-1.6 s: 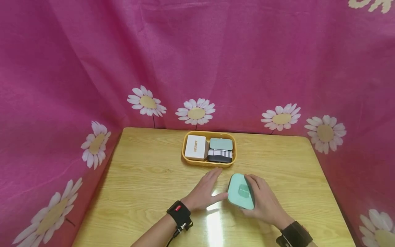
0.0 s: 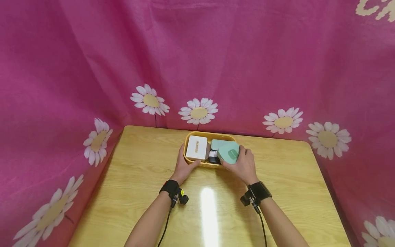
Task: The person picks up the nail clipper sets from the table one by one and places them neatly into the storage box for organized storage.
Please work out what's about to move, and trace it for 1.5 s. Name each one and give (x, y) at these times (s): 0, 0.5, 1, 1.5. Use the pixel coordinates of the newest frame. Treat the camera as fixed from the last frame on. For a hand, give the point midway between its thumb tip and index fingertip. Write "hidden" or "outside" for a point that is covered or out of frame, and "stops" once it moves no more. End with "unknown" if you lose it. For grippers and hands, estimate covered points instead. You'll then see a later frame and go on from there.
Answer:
mint green rounded square nail clipper case: (228, 152) (224, 145) stops
right hand: (232, 153) (226, 145) (222, 144) (225, 145)

